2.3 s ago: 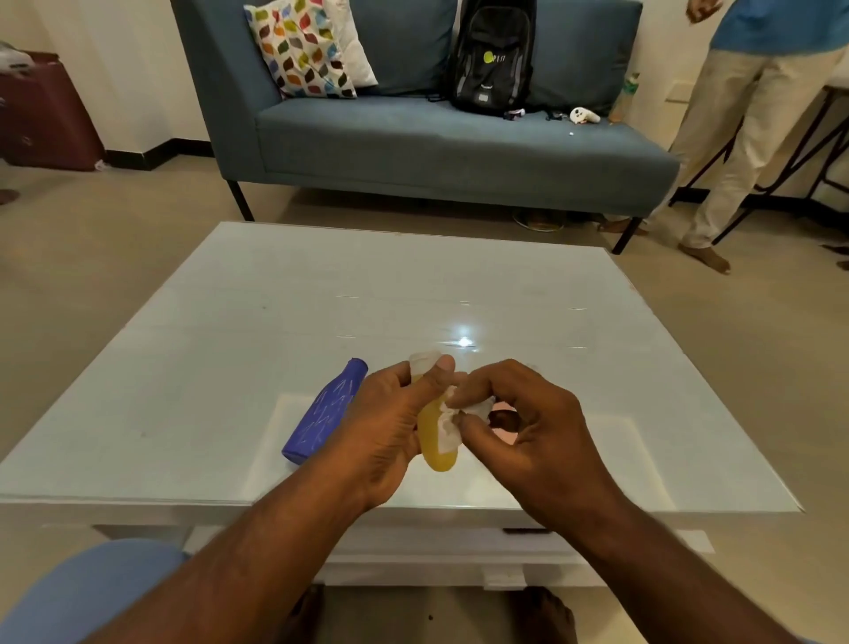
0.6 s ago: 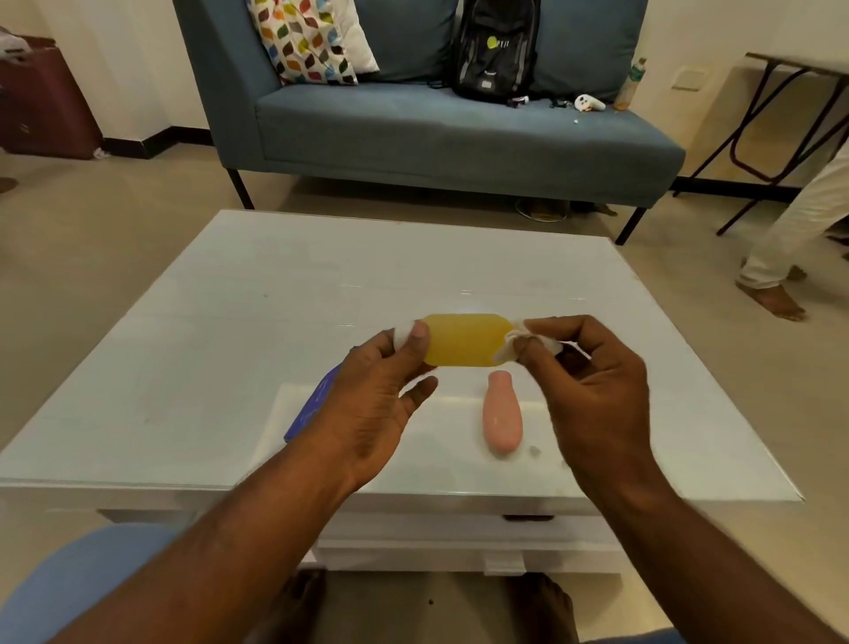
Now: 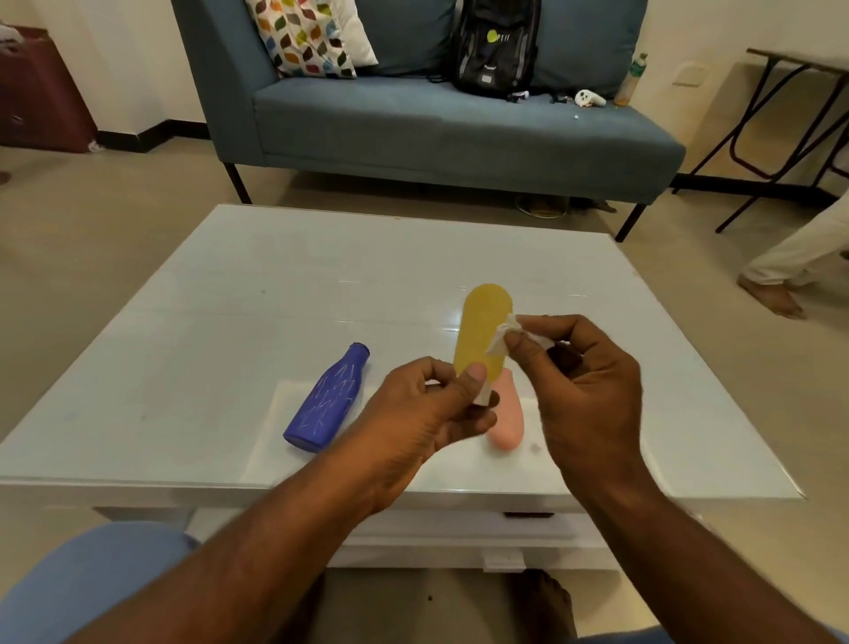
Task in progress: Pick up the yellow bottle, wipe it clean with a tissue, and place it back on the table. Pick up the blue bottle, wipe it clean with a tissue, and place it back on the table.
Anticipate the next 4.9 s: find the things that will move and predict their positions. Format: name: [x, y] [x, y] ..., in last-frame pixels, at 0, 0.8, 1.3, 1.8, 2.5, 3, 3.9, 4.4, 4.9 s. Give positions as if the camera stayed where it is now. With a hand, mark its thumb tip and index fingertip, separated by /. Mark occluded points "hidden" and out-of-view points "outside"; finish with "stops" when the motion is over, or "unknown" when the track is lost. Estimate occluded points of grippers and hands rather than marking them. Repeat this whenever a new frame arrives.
yellow bottle with white cap: [482, 340] [441, 410] [459, 410] stops
blue bottle: [326, 400] [326, 400] [335, 393] [342, 387] [456, 371] [460, 362] [455, 384] stops
white tissue: [512, 335] [512, 392] [512, 390] [503, 390] [497, 347] [459, 393] [469, 369] [453, 396] [456, 410]
left hand: [480, 368]/[474, 382] [449, 408]/[409, 414] [406, 357]/[363, 346] [352, 425]/[315, 371] [436, 360]/[479, 397] [437, 353]/[473, 390] [432, 350]/[463, 377] [430, 352]/[454, 372] [430, 357]/[461, 382]
right hand: [519, 336]/[524, 323] [510, 390]/[505, 382] [511, 389]/[506, 380] [504, 391]/[497, 379] [506, 350]/[508, 325] [464, 400]/[457, 378] [465, 396]/[465, 367] [448, 415]/[450, 377] [453, 424]/[446, 391]

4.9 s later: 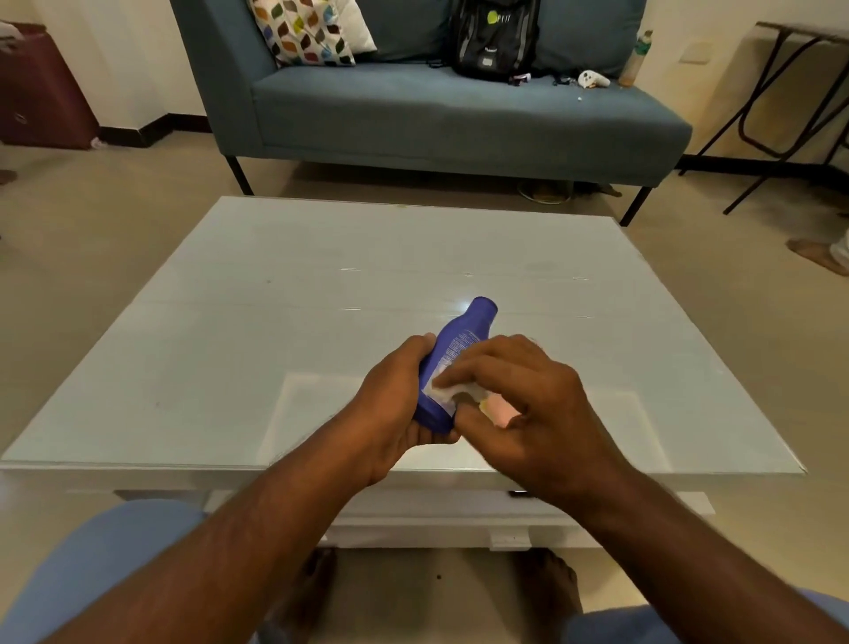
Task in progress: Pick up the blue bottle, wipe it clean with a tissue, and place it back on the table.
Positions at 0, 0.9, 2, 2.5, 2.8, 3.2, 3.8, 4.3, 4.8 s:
blue bottle: [452, 361] [453, 366] [468, 362] [466, 360] [454, 350] [458, 351] [448, 373] [448, 370] [459, 377]
white tissue: [458, 392] [450, 390] [520, 319] [517, 325] [495, 353] [500, 355] [481, 344] [482, 346] [501, 333]
left hand: [431, 341]/[463, 366] [435, 345]/[464, 370] [441, 335]/[480, 373] [444, 335]/[485, 373] [434, 324]/[480, 365] [436, 326]/[482, 368] [447, 324]/[467, 355] [445, 329]/[468, 347] [452, 337]/[475, 356]
right hand: [455, 406]/[447, 374] [456, 390]/[440, 372] [519, 323]/[520, 304] [514, 329]/[520, 312] [487, 355]/[494, 335] [496, 357]/[500, 341] [484, 346]/[482, 337] [483, 352]/[477, 337] [499, 338]/[495, 326]

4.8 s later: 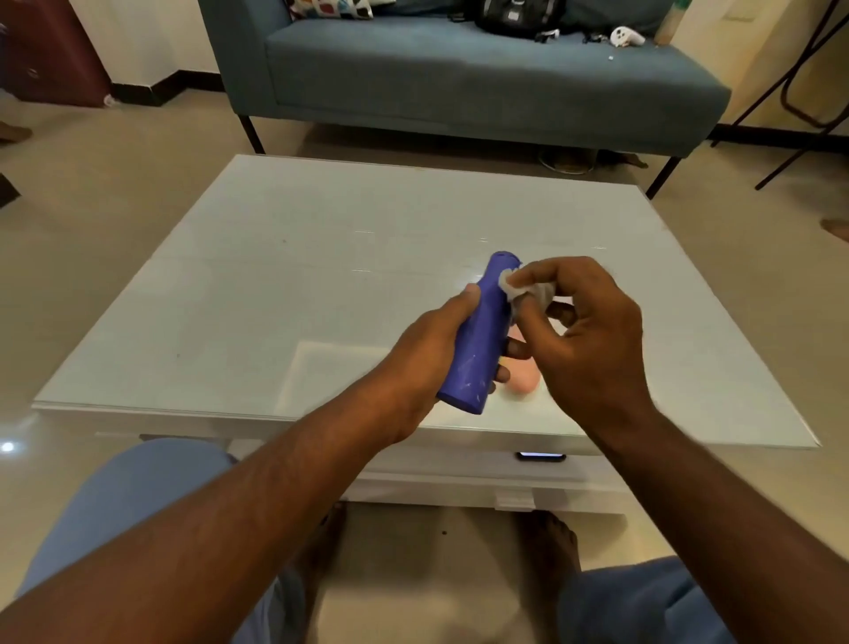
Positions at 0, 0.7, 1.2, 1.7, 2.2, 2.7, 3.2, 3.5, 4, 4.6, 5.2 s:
blue bottle: [479, 335] [450, 314] [454, 317] [455, 320] [458, 314] [439, 362] [442, 352] [440, 291] [432, 285] [430, 293] [454, 306]
white tissue: [524, 291] [452, 367] [467, 352] [483, 327] [491, 310] [517, 334] [514, 336] [470, 287] [475, 272] [450, 284] [485, 272]
left hand: [474, 294]/[495, 314] [410, 261]/[465, 297] [415, 258]/[473, 296] [416, 259]/[473, 299] [418, 253]/[474, 294] [407, 301]/[463, 344] [402, 291]/[466, 337] [401, 234]/[443, 267] [394, 232]/[454, 274] [397, 237]/[451, 276] [420, 247]/[475, 293]
right hand: [522, 296]/[518, 283] [457, 377]/[444, 361] [469, 355]/[459, 340] [485, 335]/[478, 317] [489, 317]/[481, 302] [505, 348]/[507, 315] [510, 341]/[501, 322] [469, 290]/[463, 275] [477, 277]/[469, 260] [448, 295]/[441, 279] [480, 285]/[478, 261]

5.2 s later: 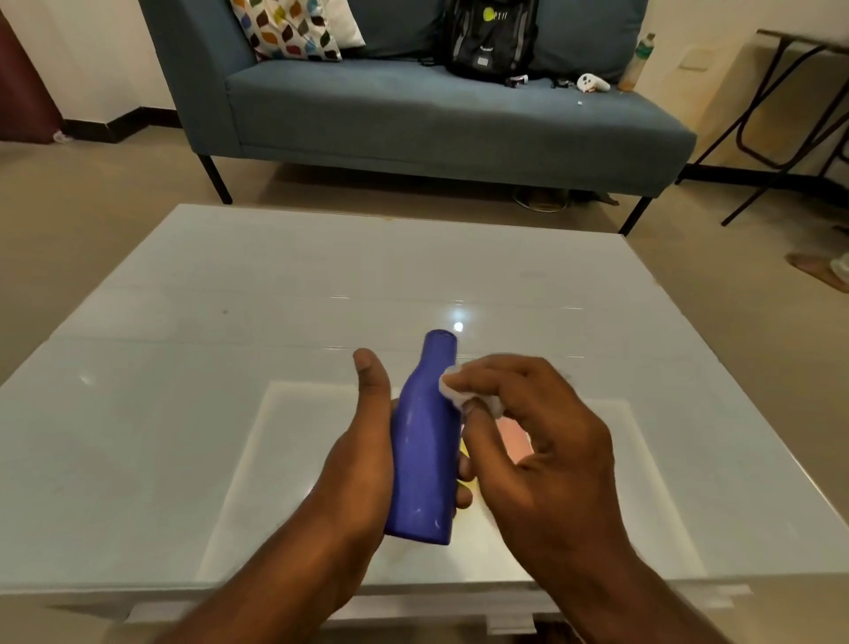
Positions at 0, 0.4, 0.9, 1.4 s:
white tissue: [467, 394] [467, 412] [461, 427] [460, 422]
right hand: [461, 413]/[457, 379] [465, 432]/[456, 402] [462, 434]/[449, 411] [460, 432]/[448, 405]

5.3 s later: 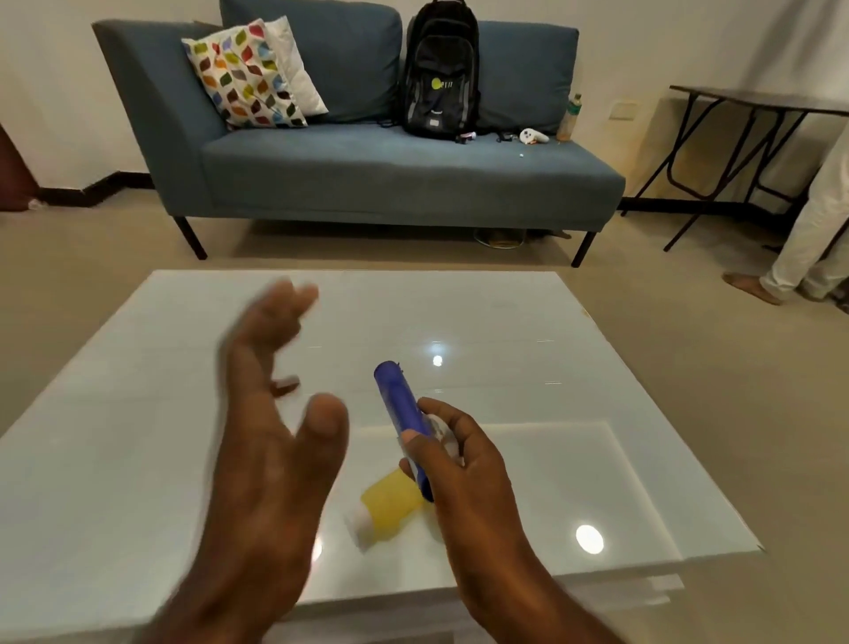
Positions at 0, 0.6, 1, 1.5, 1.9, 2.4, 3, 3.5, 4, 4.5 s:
blue bottle: [406, 422] [363, 449] [365, 466] [352, 467] [357, 464] [354, 453] [358, 465] [355, 461] [349, 457] [360, 465]
white tissue: [444, 436] [407, 420] [384, 447] [352, 476] [359, 468] [374, 447] [374, 428] [359, 520] [369, 470] [395, 416]
left hand: [323, 401]/[309, 308] [342, 420]/[368, 436] [348, 434]/[374, 457] [334, 451]/[365, 460] [339, 430]/[367, 453] [335, 410]/[372, 426] [335, 430]/[363, 437] [336, 426]/[365, 441] [327, 421]/[358, 434] [341, 420]/[368, 439]
right hand: [410, 428]/[420, 400] [413, 434]/[407, 403] [385, 452]/[386, 440] [368, 481]/[352, 476] [369, 471]/[363, 467] [387, 439]/[380, 443] [375, 457]/[373, 433] [369, 470]/[361, 496] [390, 444]/[374, 459] [397, 434]/[394, 420]

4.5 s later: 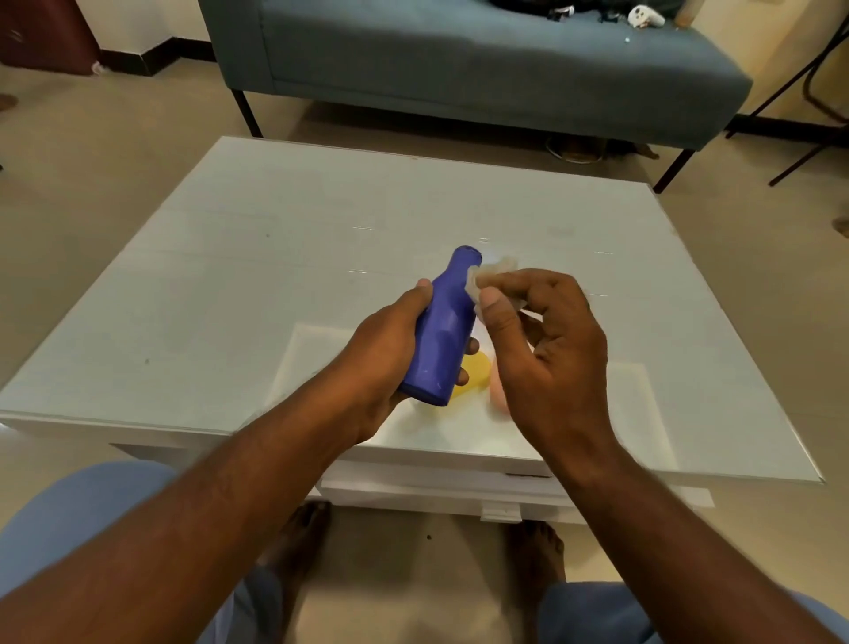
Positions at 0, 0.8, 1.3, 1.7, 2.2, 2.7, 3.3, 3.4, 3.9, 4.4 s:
blue bottle: [442, 329] [444, 328] [444, 329] [447, 324] [472, 336] [401, 287] stops
white tissue: [488, 281] [481, 280] [480, 289] [476, 296] [528, 276] [472, 357] [513, 323] [511, 324] [509, 323] [511, 317]
left hand: [428, 283]/[452, 306] [430, 286]/[454, 309] [426, 289]/[450, 311] [423, 282]/[446, 313] [471, 295]/[465, 348] [401, 264]/[402, 284] [383, 293]/[382, 271] [385, 293]/[383, 270] [394, 301]/[384, 269] [447, 382]/[457, 331]
right hand: [489, 299]/[484, 288] [477, 308]/[477, 283] [475, 310]/[475, 294] [480, 307]/[480, 297] [521, 292]/[524, 274] [477, 356]/[467, 344] [532, 302]/[526, 306] [530, 306]/[524, 309] [522, 309]/[516, 312] [528, 293]/[523, 305]

